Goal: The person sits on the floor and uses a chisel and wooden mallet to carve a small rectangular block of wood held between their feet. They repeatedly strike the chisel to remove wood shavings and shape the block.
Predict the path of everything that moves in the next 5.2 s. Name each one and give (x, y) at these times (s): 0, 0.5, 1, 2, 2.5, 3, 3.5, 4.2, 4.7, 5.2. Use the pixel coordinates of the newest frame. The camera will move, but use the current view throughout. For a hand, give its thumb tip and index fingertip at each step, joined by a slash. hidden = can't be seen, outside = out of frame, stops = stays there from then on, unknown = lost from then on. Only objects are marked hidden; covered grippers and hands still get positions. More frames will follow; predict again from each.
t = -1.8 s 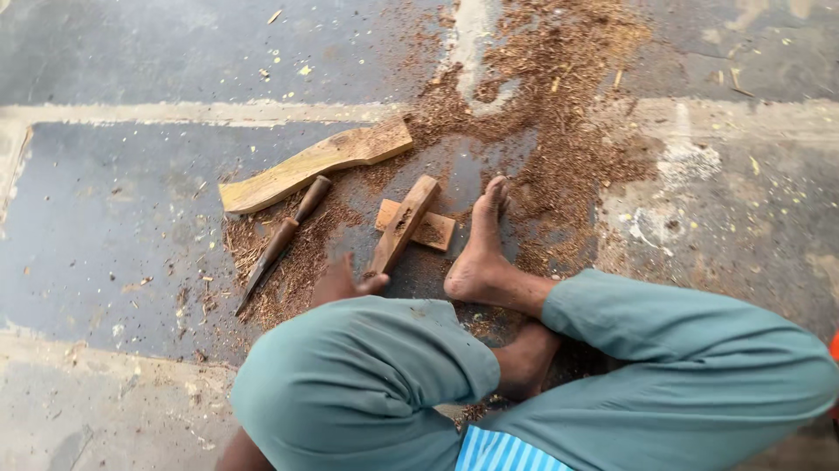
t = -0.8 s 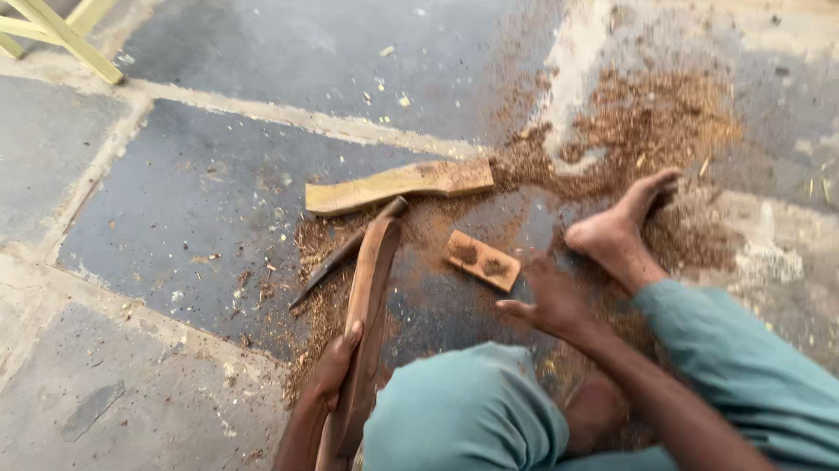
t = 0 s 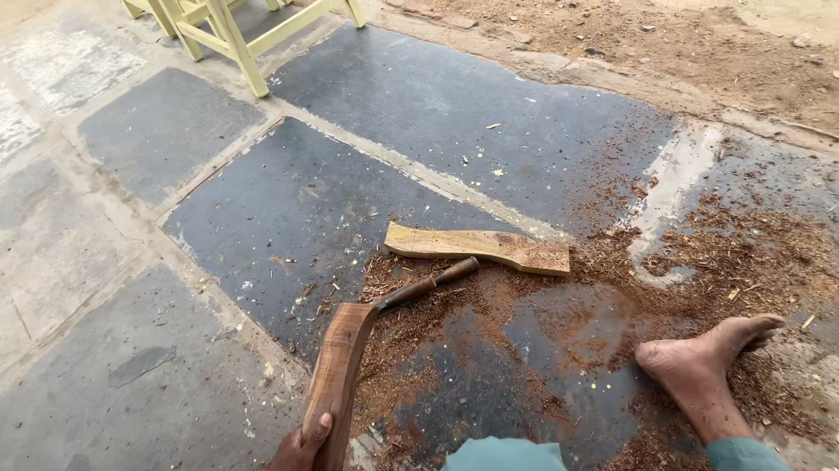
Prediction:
curved wooden piece with mortise slots: (333, 399) (335, 410) (451, 385) (500, 378) (512, 373) (505, 383) stops
small rectangular wooden block: (521, 396) (509, 419) (620, 361) (537, 382) stops
narrow chisel with wooden handle: (393, 300) (393, 300) (393, 300) (393, 300) (393, 300) (393, 300) (423, 312) (445, 301) stops
wide chisel with blue blade: (443, 277) (443, 277) (443, 277) (443, 277) (443, 277) (443, 277) (443, 277) (443, 277) (419, 308) (473, 295)
left hand: (322, 412)/(326, 429) (319, 437)/(306, 449) (464, 403)/(435, 389) (439, 411)/(426, 390) (381, 438)/(384, 425) (367, 385)/(368, 367) (430, 334)/(427, 307) (533, 302)/(525, 312) (470, 296)/(460, 275) (541, 295)/(550, 267)
right hand: (481, 447)/(487, 427) (542, 433)/(550, 428) (620, 380)/(643, 376) (600, 423)/(647, 397) (603, 255)/(624, 255) (608, 255)/(624, 286) (623, 259)/(621, 289) outside outside outside

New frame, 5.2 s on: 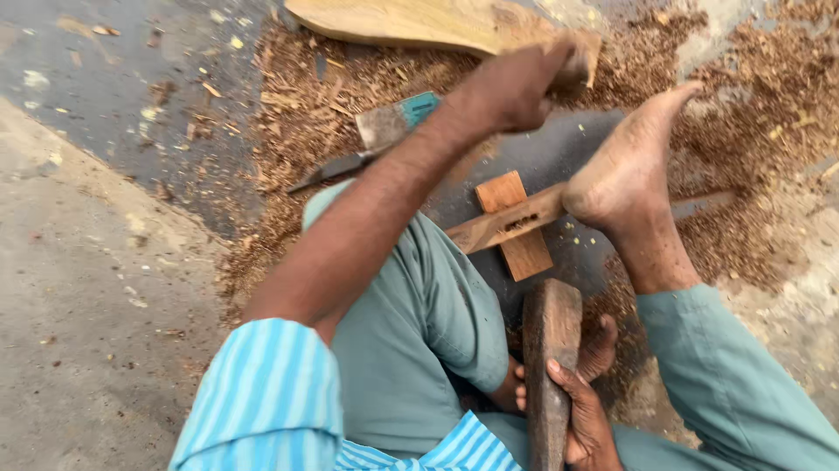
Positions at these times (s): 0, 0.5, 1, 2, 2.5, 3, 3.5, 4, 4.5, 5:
narrow chisel with wooden handle: (354, 162) (415, 134) (651, 196) (617, 215) (613, 206) (620, 224) (600, 246) (550, 215) (572, 227) (602, 244)
wide chisel with blue blade: (446, 105) (422, 86) stops
club-shaped wooden mallet: (551, 375) (537, 362) (633, 382) (698, 411) (696, 411) (694, 408) outside (820, 267) (645, 258) (787, 386)
left hand: (536, 104)/(559, 59) (420, 145)/(405, 127) (638, 219)/(678, 172) (659, 229)/(676, 184) (655, 219)/(670, 174) (652, 235)/(664, 204) (628, 247)/(639, 200) (568, 220)/(565, 197) (589, 224)/(603, 192) (611, 256)/(598, 237)
right hand: (552, 365)/(533, 370) (538, 360)/(522, 358) (619, 418)/(602, 367) (663, 464)/(629, 420) (662, 463)/(635, 410) (660, 457)/(634, 409) (707, 374)/(801, 284) (693, 381)/outside (632, 352)/(760, 214) (683, 442)/(726, 399)

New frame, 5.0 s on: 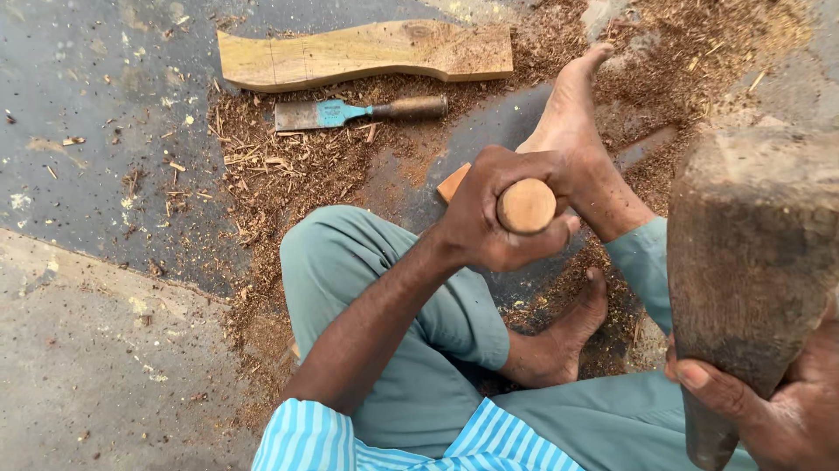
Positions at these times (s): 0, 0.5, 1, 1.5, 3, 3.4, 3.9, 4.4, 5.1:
narrow chisel with wooden handle: (524, 207) (476, 148) (494, 152) hidden (548, 231) (510, 242) (521, 123) (431, 206) (422, 204)
club-shaped wooden mallet: (747, 288) (739, 278) (806, 209) (595, 200) (572, 332) (533, 333) (532, 329) (543, 335) (541, 336)
left hand: (556, 216)/(541, 202) (518, 144)/(503, 142) (534, 173)/(523, 155) (545, 218)/(539, 196) (559, 250)/(559, 223) (538, 249)/(522, 243) (576, 133)/(552, 80) (449, 187)/(432, 189) (428, 175)/(407, 178)
right hand: (674, 364)/(703, 315) (677, 354)/(686, 323) (648, 286)/(709, 179) (604, 281)/(658, 153) (565, 347)/(580, 303) (519, 339)/(537, 308) (519, 334)/(543, 304) (527, 334)/(549, 302) (525, 331)/(551, 301)

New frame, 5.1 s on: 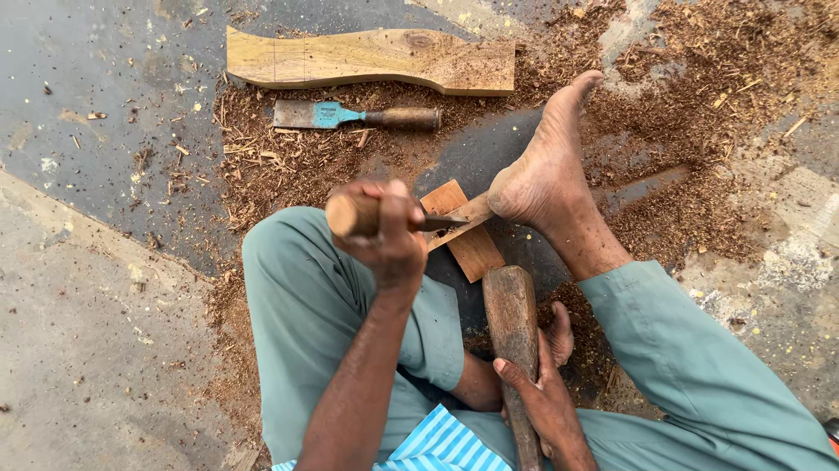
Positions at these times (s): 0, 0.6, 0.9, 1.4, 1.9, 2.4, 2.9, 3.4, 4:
narrow chisel with wooden handle: (391, 218) (427, 239) hidden hidden hidden hidden (464, 185) (472, 184) (474, 209)
club-shaped wooden mallet: (515, 362) (687, 322) (514, 255) (533, 191) (485, 223) (538, 187) (616, 162) (782, 111) (598, 230)
left hand: (400, 190)/(379, 191) (460, 214)/(442, 215) (464, 214)/(438, 181) (503, 175)/(492, 156) (472, 189)/(459, 185) (489, 157)/(472, 163) (504, 180)/(488, 173) (505, 186)/(487, 185) (492, 231)/(491, 164)
right hand: (497, 355)/(536, 328) (652, 391)/(721, 281) (541, 351)/(561, 194) (545, 295)/(602, 133) (509, 326)/(519, 161) (545, 294)/(621, 114) (566, 315)/(775, 108) (590, 296)/(769, 83) (571, 288)/(644, 209)

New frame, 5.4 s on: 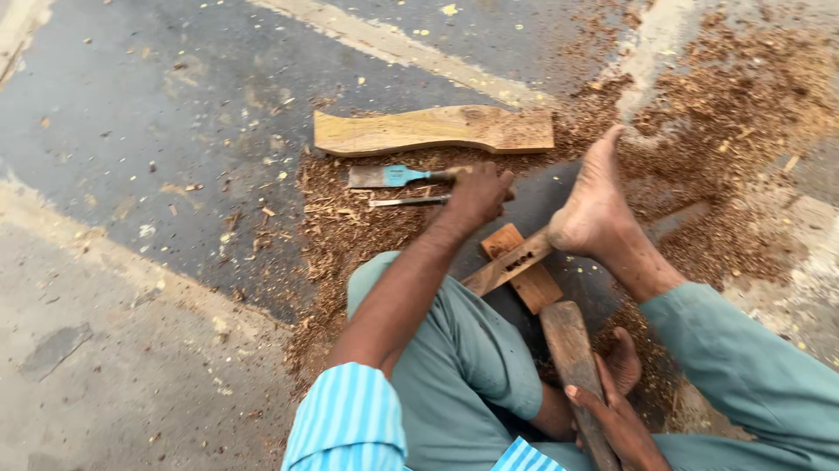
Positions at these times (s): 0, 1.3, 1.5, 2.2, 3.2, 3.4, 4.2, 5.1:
wide chisel with blue blade: (423, 175) (492, 225) (533, 248) (508, 221) (509, 220) (495, 206) (501, 206) (487, 234)
club-shaped wooden mallet: (579, 382) (581, 405) (585, 402) (581, 406) (578, 404) (592, 415) (757, 380) (671, 258)
left hand: (505, 204)/(503, 180) (520, 207)/(502, 202) (551, 268)/(545, 251) (530, 210)/(513, 191) (512, 164)/(502, 192) (506, 170)/(496, 185) (513, 164)/(499, 185) (505, 230)/(495, 217)
right hand: (566, 380)/(592, 355) (564, 387)/(583, 361) (567, 383)/(586, 360) (563, 386)/(581, 362) (561, 389)/(585, 360) (579, 408)/(598, 363) (701, 375)/(733, 334) (654, 349)/(709, 258)

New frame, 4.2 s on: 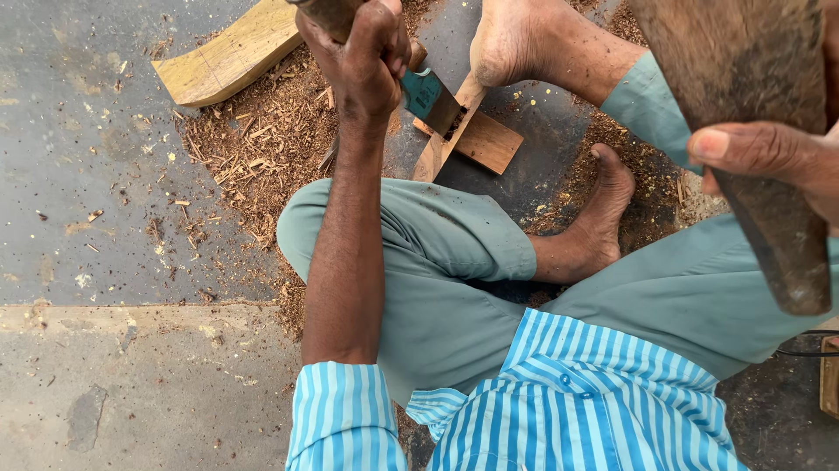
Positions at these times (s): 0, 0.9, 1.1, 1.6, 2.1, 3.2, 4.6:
wide chisel with blue blade: (387, 63) (383, 105) (386, 95) (404, 82) (432, 97) outside (464, 103)
club-shaped wooden mallet: (754, 124) (582, 4) (570, 3) outside (505, 22) (690, 201) (675, 212)
left hand: (382, 0)/(383, 40) (410, 92)/(392, 82) (411, 77)/(392, 62) (439, 65)/(378, 21) (472, 96)/(437, 38) outside (518, 93)/(494, 104)
right hand: (686, 150)/(715, 84) (600, 144)/outside unknown

